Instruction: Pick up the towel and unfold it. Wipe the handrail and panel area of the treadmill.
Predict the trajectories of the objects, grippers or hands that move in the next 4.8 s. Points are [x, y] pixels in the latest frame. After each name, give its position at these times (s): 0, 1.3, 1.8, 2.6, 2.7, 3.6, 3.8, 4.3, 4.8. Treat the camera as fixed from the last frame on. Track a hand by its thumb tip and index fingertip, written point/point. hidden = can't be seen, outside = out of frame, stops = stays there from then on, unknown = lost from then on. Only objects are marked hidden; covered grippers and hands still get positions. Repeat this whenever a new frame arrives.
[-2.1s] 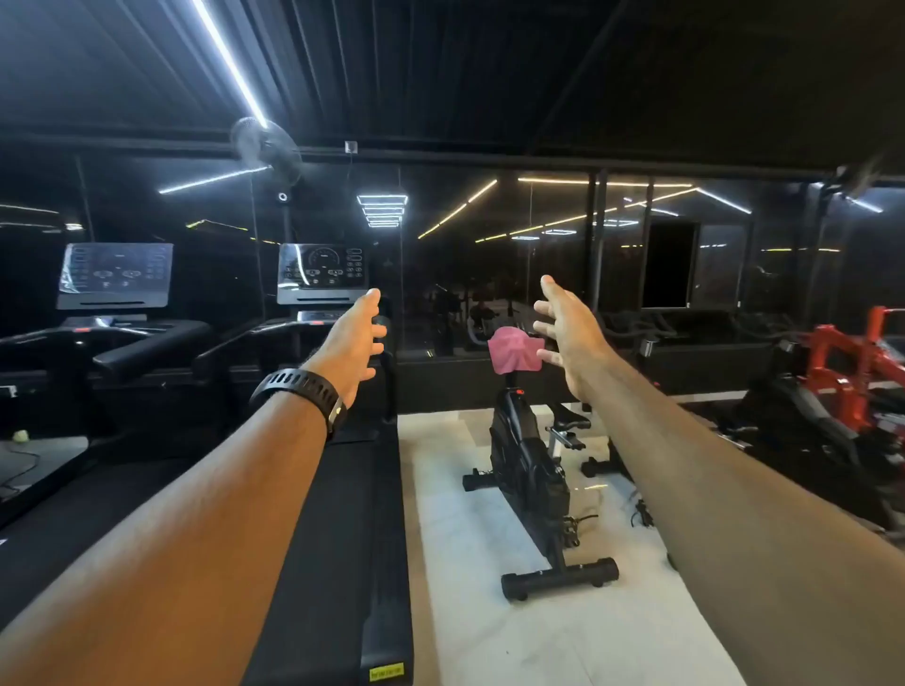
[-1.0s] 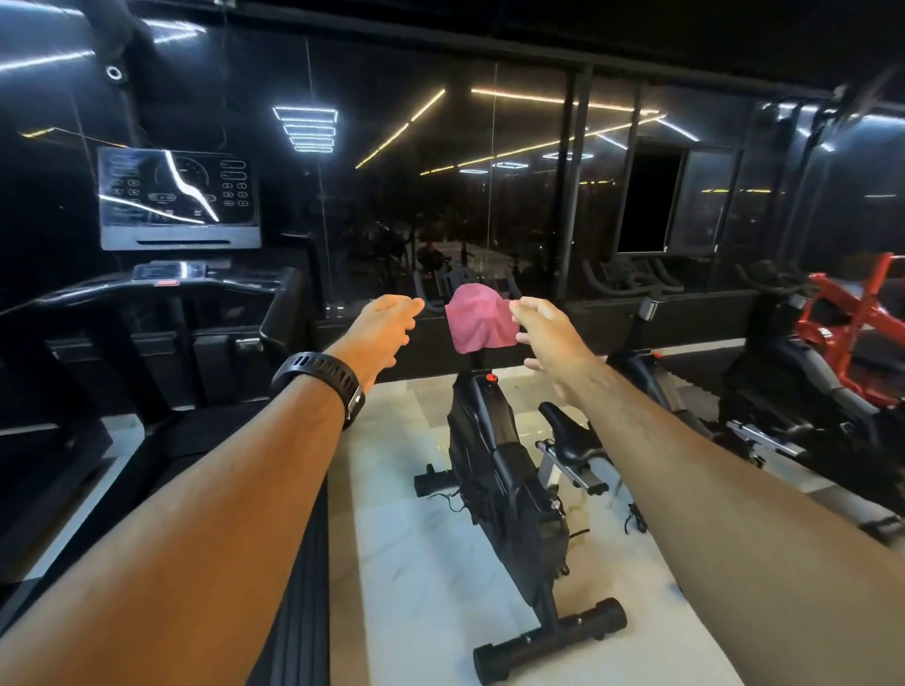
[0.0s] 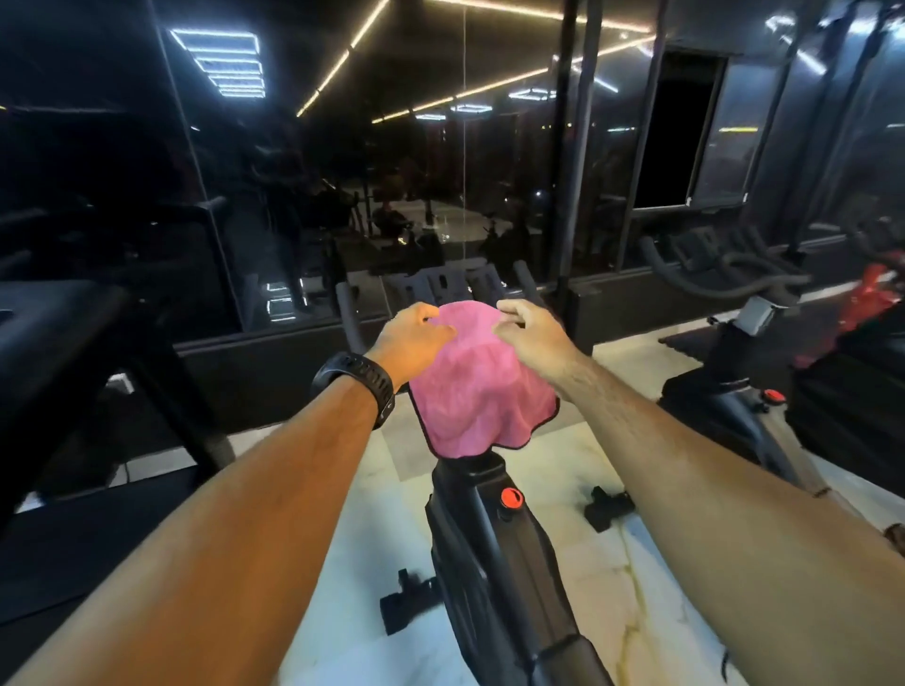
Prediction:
pink and grey towel: [478, 382] [474, 366] [499, 401] hidden hidden hidden hidden hidden hidden
left hand: [452, 325]/[440, 311] [451, 301]/[457, 291] [471, 300]/[477, 296] unknown
right hand: [494, 328]/[494, 305] [478, 298]/[477, 295] [514, 364]/[528, 371] unknown

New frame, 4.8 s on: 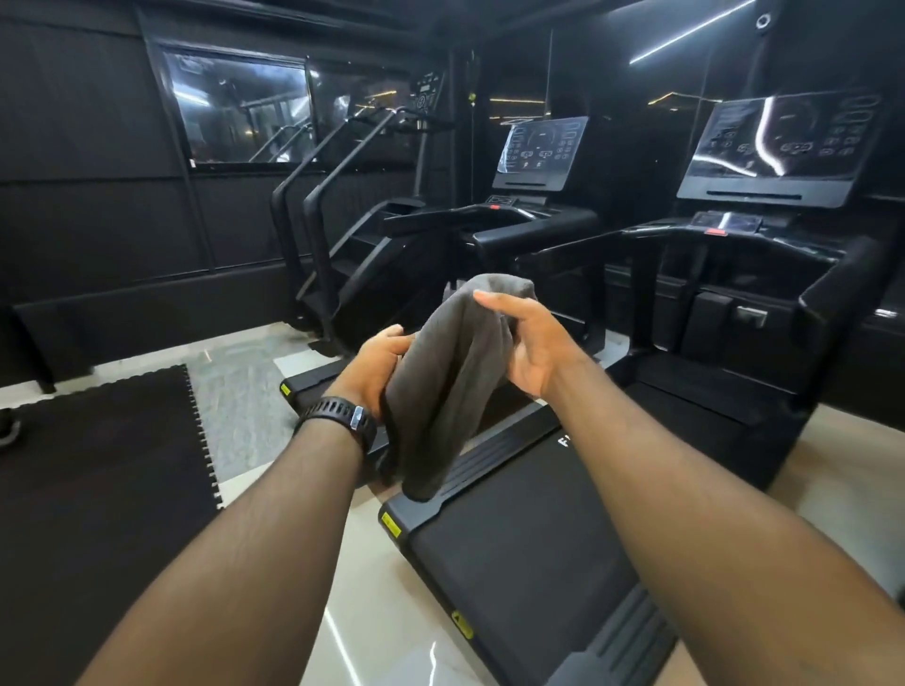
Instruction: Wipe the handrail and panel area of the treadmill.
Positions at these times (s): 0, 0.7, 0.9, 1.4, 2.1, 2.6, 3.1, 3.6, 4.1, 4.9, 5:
pink and grey towel: [447, 379] [483, 301] [510, 279] [554, 240] [575, 183] [604, 192] [597, 191] [574, 203] [571, 210] [553, 247] [552, 246]
left hand: [425, 340]/[412, 329] [461, 269]/[457, 241] [483, 249]/[481, 231] [538, 213]/[539, 198] [574, 143]/[573, 151] [595, 186]/[596, 183] [596, 179]/[590, 184] [569, 186]/[569, 192] [550, 224]/[541, 227] [551, 251]/[537, 255] [551, 250]/[538, 256]
right hand: [475, 301]/[468, 302] [507, 282]/[526, 277] [532, 260]/[553, 241] [577, 224]/[591, 212] [585, 177]/[586, 185] [613, 180]/[619, 182] [602, 188]/[613, 169] [576, 191]/[583, 192] [575, 213]/[569, 200] [548, 246]/[543, 251] [548, 247]/[543, 252]

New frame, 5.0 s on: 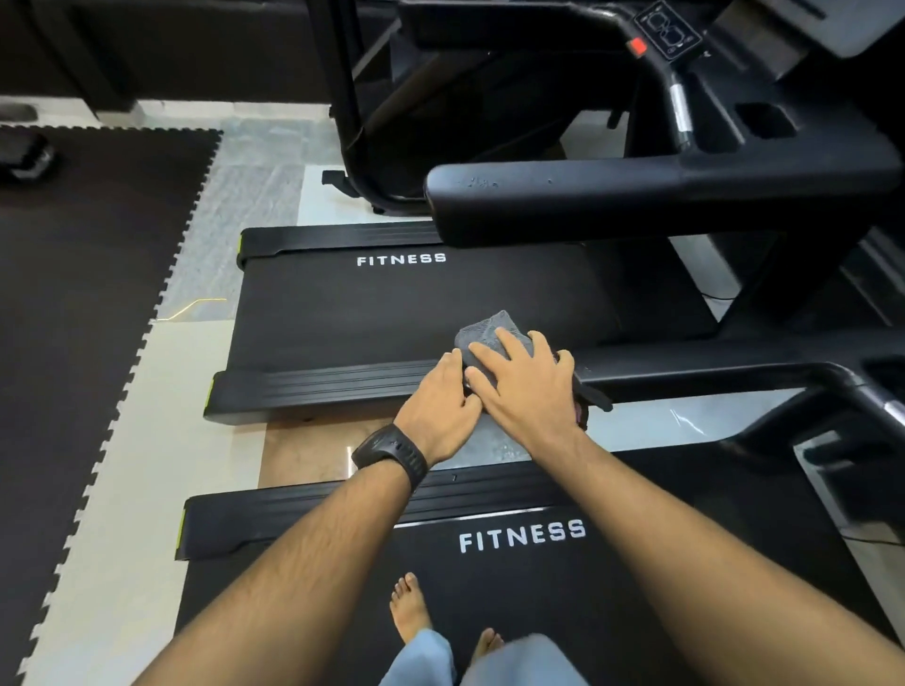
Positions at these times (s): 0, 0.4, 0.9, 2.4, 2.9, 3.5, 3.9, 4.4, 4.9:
pink and grey towel: [512, 359] [511, 360] [516, 378] [570, 378] [552, 363] [575, 377] [575, 367] [567, 382] [602, 361]
left hand: [473, 391]/[458, 364] [475, 386]/[469, 360] [477, 388]/[463, 365] [500, 384]/[464, 352] [518, 384]/[474, 355] [517, 385]/[476, 359] [518, 383]/[478, 359] [529, 382]/[485, 359] [539, 379]/[494, 357]
right hand: [479, 369]/[481, 358] [481, 367]/[473, 355] [483, 346]/[469, 338] [533, 355]/[525, 347] [523, 373]/[507, 359] [542, 345]/[532, 335] [535, 359]/[524, 348] [527, 338]/[509, 331] [573, 352]/[563, 337]

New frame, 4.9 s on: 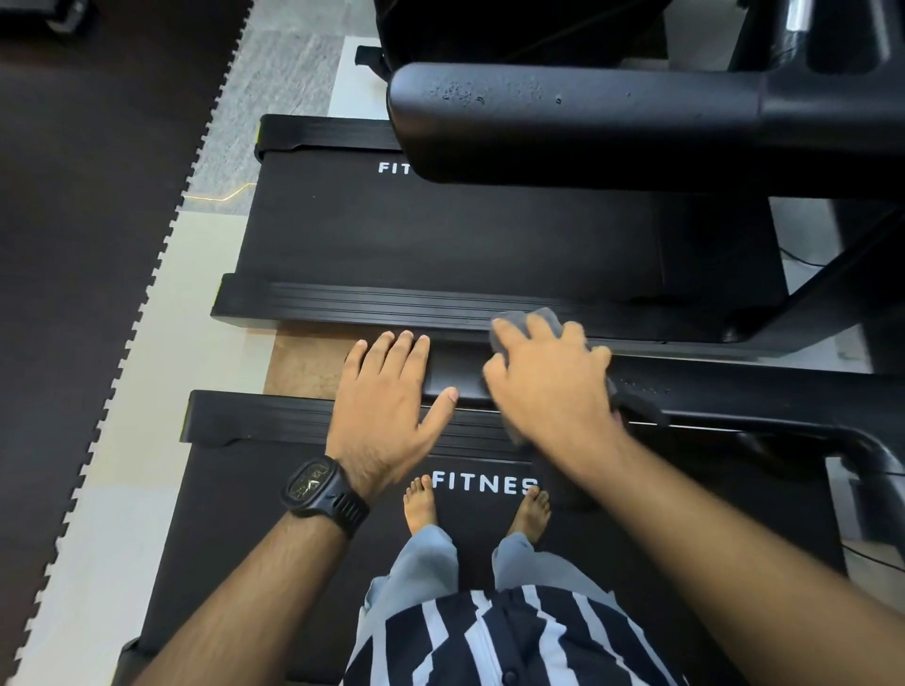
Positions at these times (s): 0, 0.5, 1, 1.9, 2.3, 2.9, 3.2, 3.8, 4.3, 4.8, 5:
pink and grey towel: [546, 371] [512, 362] [564, 399] [550, 391] [579, 397] [585, 373] [594, 374] [634, 402] [620, 407] [679, 406] [657, 399]
left hand: [447, 387]/[414, 343] [452, 389]/[420, 348] [462, 390]/[427, 344] [478, 390]/[442, 348] [499, 390]/[461, 345] [517, 390]/[475, 350] [523, 390]/[480, 353] [537, 389]/[494, 352] [551, 389]/[504, 353] [573, 388]/[525, 352] [577, 386]/[527, 354]
right hand: [507, 356]/[510, 328] [467, 351]/[457, 326] [521, 330]/[518, 319] [499, 342]/[488, 332] [540, 331]/[531, 323] [542, 369]/[528, 335] [551, 387]/[542, 350] [592, 357]/[590, 335] [579, 343]/[561, 323] [639, 353]/[634, 336] [606, 331]/[586, 318]

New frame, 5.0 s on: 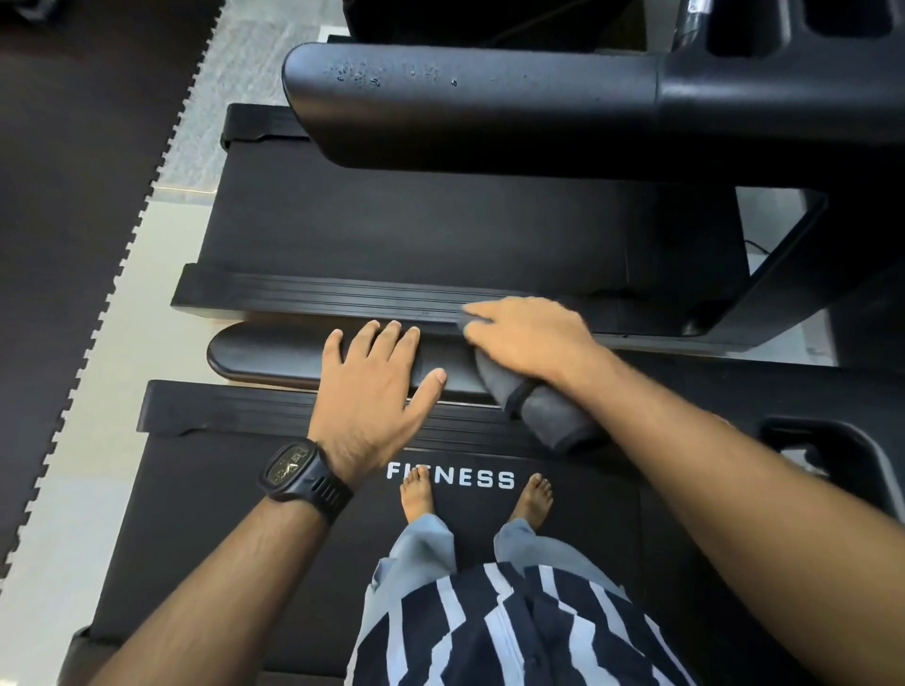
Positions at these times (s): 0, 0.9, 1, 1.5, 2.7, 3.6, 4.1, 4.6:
pink and grey towel: [532, 385] [548, 380] [559, 390] [590, 398] [590, 393] [622, 381] [667, 399] [649, 393]
left hand: [436, 369]/[405, 338] [462, 373]/[427, 341] [464, 374]/[430, 340] [475, 379]/[439, 344] [518, 381]/[479, 344] [557, 383]/[515, 345] [566, 386]/[526, 345] [579, 388]/[537, 348]
right hand: [477, 315]/[470, 302] [492, 349]/[480, 317] [501, 323]/[491, 300] [529, 353]/[528, 332] [554, 328]/[546, 319] [573, 364]/[561, 341] [624, 337]/[615, 326] [597, 359]/[580, 338]

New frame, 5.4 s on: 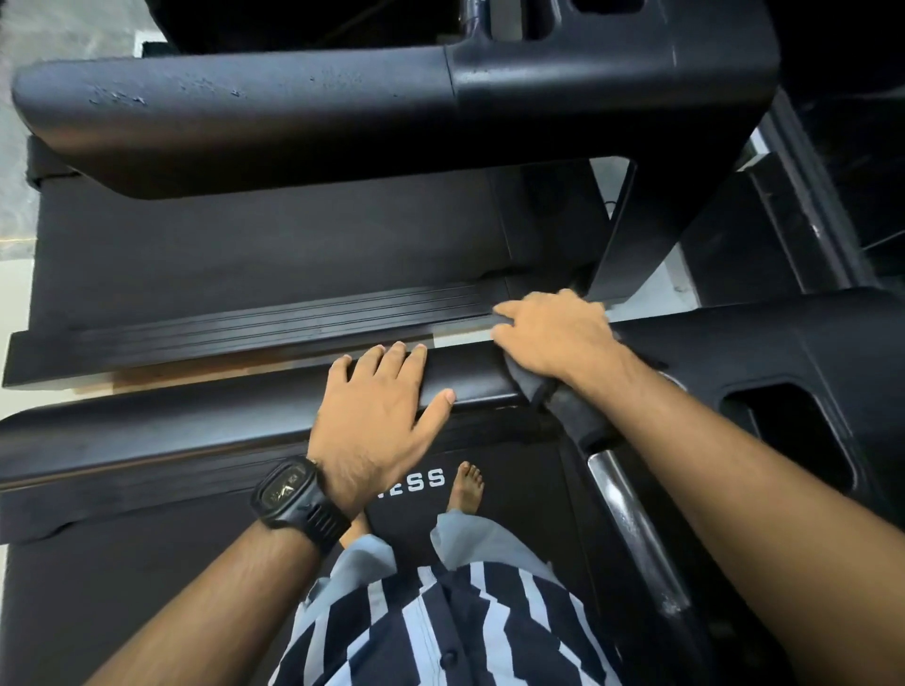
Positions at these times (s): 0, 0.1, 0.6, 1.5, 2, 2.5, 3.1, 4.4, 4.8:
pink and grey towel: [557, 372] [561, 370] [528, 383] [578, 360] [616, 366] [629, 362] [644, 366] [663, 350] [683, 341]
left hand: [445, 391]/[411, 355] [449, 392]/[413, 357] [466, 389]/[430, 352] [499, 385]/[462, 344] [517, 382]/[481, 339] [531, 381]/[493, 337] [548, 377]/[509, 335] [581, 380]/[546, 330] [591, 380]/[556, 330]
right hand: [502, 319]/[495, 307] [498, 342]/[488, 319] [472, 336]/[455, 318] [515, 347]/[497, 323] [554, 314]/[543, 309] [561, 329]/[542, 315] [589, 317]/[579, 308] [618, 303]/[607, 295] [639, 311]/[632, 306]

